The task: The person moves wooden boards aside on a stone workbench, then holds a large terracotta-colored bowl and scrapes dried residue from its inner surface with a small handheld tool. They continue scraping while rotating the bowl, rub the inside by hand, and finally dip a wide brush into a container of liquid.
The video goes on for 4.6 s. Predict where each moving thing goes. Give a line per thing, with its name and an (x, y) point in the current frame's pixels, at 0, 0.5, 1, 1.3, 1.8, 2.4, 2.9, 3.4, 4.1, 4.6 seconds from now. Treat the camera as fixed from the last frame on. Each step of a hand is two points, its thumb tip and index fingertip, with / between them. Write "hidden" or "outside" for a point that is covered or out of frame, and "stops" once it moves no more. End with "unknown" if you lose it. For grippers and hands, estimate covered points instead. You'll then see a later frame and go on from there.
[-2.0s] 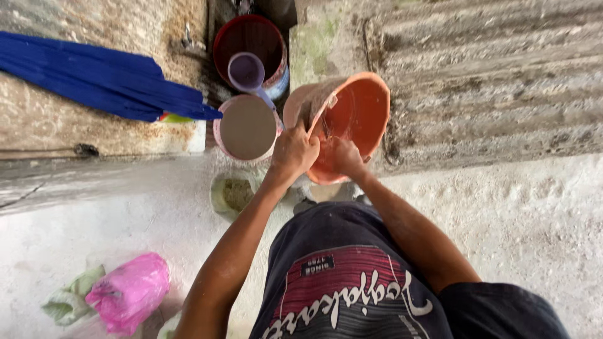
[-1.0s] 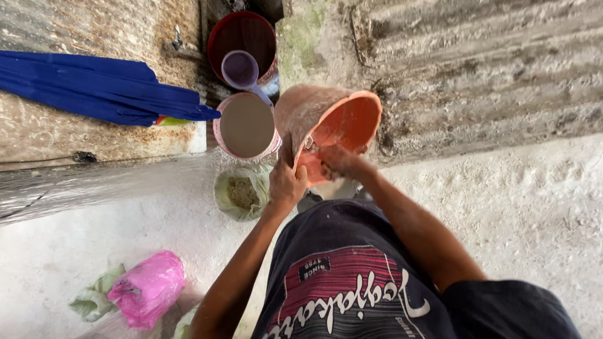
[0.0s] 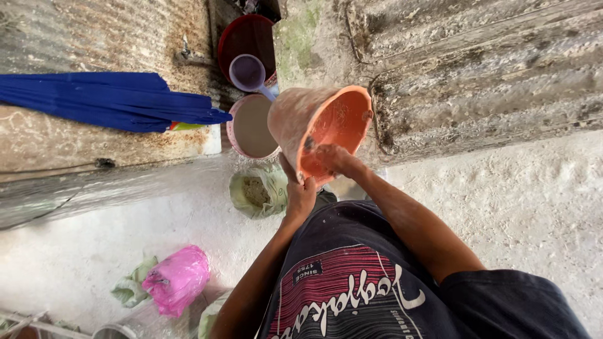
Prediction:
small handheld metal scraper: (316, 148) (325, 133) (327, 130) (332, 125) (323, 126) (318, 147) (314, 157) (331, 139) (350, 120) (322, 155)
left hand: (306, 177)/(277, 155) (307, 169)/(277, 150) (308, 172)/(275, 150) (307, 175)/(275, 154) (311, 188)/(276, 170) (302, 167)/(275, 151) (307, 167)/(282, 156) (310, 166)/(289, 150) (304, 168)/(278, 149) (306, 162)/(276, 142)
right hand: (314, 150)/(315, 150) (333, 134)/(316, 120) (330, 146)/(323, 127) (338, 130)/(338, 116) (330, 149)/(325, 137) (321, 149)/(323, 143) (314, 172)/(315, 174) (332, 153)/(332, 137) (355, 143)/(352, 123) (326, 163)/(320, 145)

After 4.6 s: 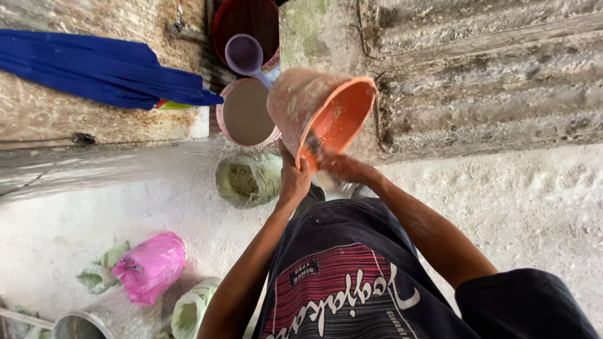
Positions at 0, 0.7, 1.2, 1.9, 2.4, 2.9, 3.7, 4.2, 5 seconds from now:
terracotta-colored plastic bucket: (319, 114) (314, 125) (309, 128) (311, 127) (308, 124) stops
small handheld metal scraper: (318, 149) (307, 152) (301, 155) (318, 130) (301, 145) (317, 133) (303, 144) (309, 147) (304, 162)
left hand: (302, 155)/(274, 132) (291, 166)/(265, 140) (290, 177)/(266, 155) (288, 168)/(261, 141) (287, 168)/(260, 140) (288, 175)/(262, 148) (285, 167)/(258, 140) (288, 166)/(258, 145) (291, 165)/(260, 147)
right hand: (322, 157)/(317, 139) (308, 157)/(293, 144) (297, 158)/(285, 148) (322, 138)/(319, 126) (307, 155)/(305, 144) (302, 149)/(301, 142) (302, 160)/(292, 147) (313, 161)/(305, 154) (307, 168)/(304, 165)

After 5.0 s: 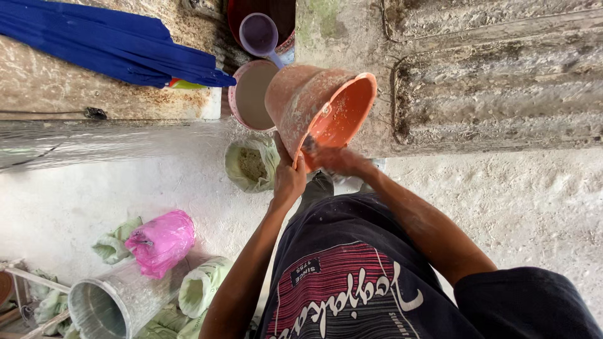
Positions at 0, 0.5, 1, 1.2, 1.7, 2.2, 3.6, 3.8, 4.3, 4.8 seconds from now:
small handheld metal scraper: (315, 149) (340, 122) (319, 161) (347, 125) (325, 157) (346, 130) (319, 126) (320, 127) stops
left hand: (300, 151)/(270, 131) (301, 150)/(271, 129) (303, 155)/(272, 137) (305, 153)/(273, 138) (305, 151)/(274, 138) (299, 145)/(272, 130) (305, 156)/(265, 135) (308, 154)/(279, 126) stops
right hand: (317, 155)/(314, 152) (353, 146)/(335, 137) (335, 161)/(331, 153) (348, 149)/(337, 130) (336, 158)/(320, 143) (345, 146)/(341, 124) (324, 129)/(319, 121) (339, 119)/(333, 97) (336, 116)/(340, 107) (346, 137)/(345, 131)

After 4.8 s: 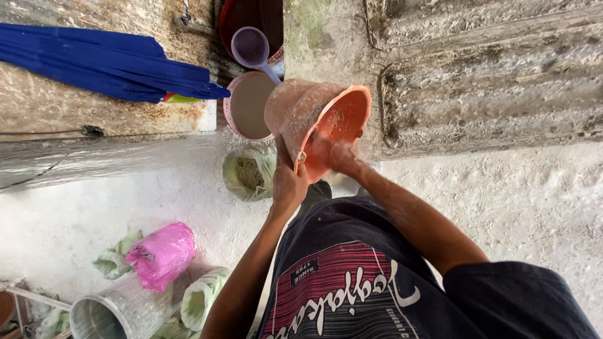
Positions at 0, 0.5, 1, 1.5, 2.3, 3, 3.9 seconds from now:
terracotta-colored plastic bucket: (317, 124) (313, 124) (317, 120) (322, 111) (330, 107) (338, 110) (343, 106)
small handheld metal scraper: (317, 138) (303, 145) (310, 135) (317, 124) (327, 105) (333, 107) (328, 122)
left hand: (300, 159)/(273, 134) (293, 165)/(264, 139) (291, 152)/(265, 122) (281, 145)/(266, 122) (299, 152)/(294, 139) (299, 146)/(293, 128) (299, 135)/(289, 118)
right hand: (341, 143)/(340, 137) (308, 150)/(305, 138) (324, 110)/(317, 94) (321, 135)/(327, 116) (335, 147)/(334, 141) (325, 122)/(326, 108) (323, 127)/(324, 115)

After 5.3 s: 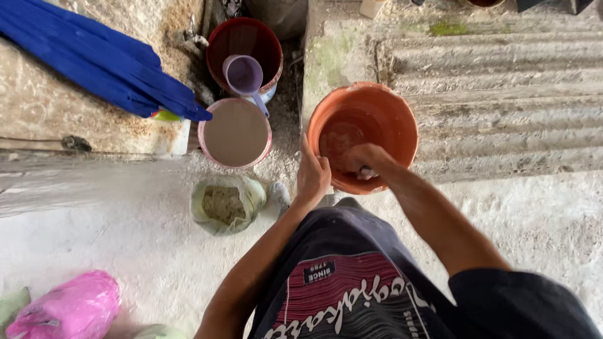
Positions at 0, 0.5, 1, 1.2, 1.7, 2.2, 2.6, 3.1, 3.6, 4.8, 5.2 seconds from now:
terracotta-colored plastic bucket: (362, 137) (370, 144) (373, 142) (366, 141) (364, 142) (365, 155) (356, 165) (346, 178) (347, 210) (339, 212) (340, 209)
small handheld metal scraper: (362, 170) (375, 164) (366, 156) (362, 178) (363, 176) (361, 174) (365, 185) (351, 184) (342, 210) (349, 213) (345, 226)
left hand: (322, 156)/(302, 131) (328, 158)/(313, 137) (335, 164)/(314, 143) (324, 149)/(309, 122) (328, 167)/(307, 156) (330, 183)/(307, 166) (314, 176)/(287, 159) (311, 191)/(286, 169) (305, 224)/(289, 202) (294, 233)/(273, 215) (278, 205)/(267, 189)
right hand: (344, 164)/(349, 165) (351, 161)/(357, 162) (345, 152)/(348, 151) (334, 165)/(336, 163) (338, 163)/(341, 165) (332, 162)/(335, 162) (332, 182)/(338, 181) (323, 173)/(324, 171) (324, 199)/(325, 196) (324, 216)/(328, 211) (331, 227)/(328, 222)

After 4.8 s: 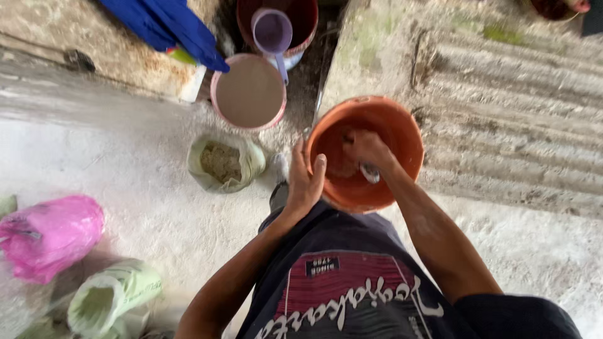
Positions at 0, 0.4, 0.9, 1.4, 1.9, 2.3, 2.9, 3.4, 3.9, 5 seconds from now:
terracotta-colored plastic bucket: (364, 153) (365, 151) (354, 160) (349, 158) (347, 158) (214, 111) (209, 121) (208, 132) (85, 163) (348, 62)
small handheld metal scraper: (365, 167) (359, 175) (356, 169) (328, 144) (343, 176) (305, 141) (308, 148) (331, 117) (180, 124) (437, 136)
left hand: (317, 161)/(300, 142) (308, 132)/(300, 117) (303, 155)/(287, 140) (299, 161)/(299, 154) (298, 157)/(300, 149) (178, 145)/(168, 136) (201, 168)/(201, 156) (206, 188)/(187, 172) (93, 221)/(60, 222) (304, 131)/(305, 138)
right hand: (340, 164)/(344, 162) (346, 172)/(344, 169) (351, 173)/(339, 164) (340, 163)/(339, 156) (341, 172)/(336, 176) (315, 156)/(309, 139) (314, 149)/(315, 154) (340, 135)/(345, 127) (205, 151)/(212, 155) (417, 146)/(416, 151)

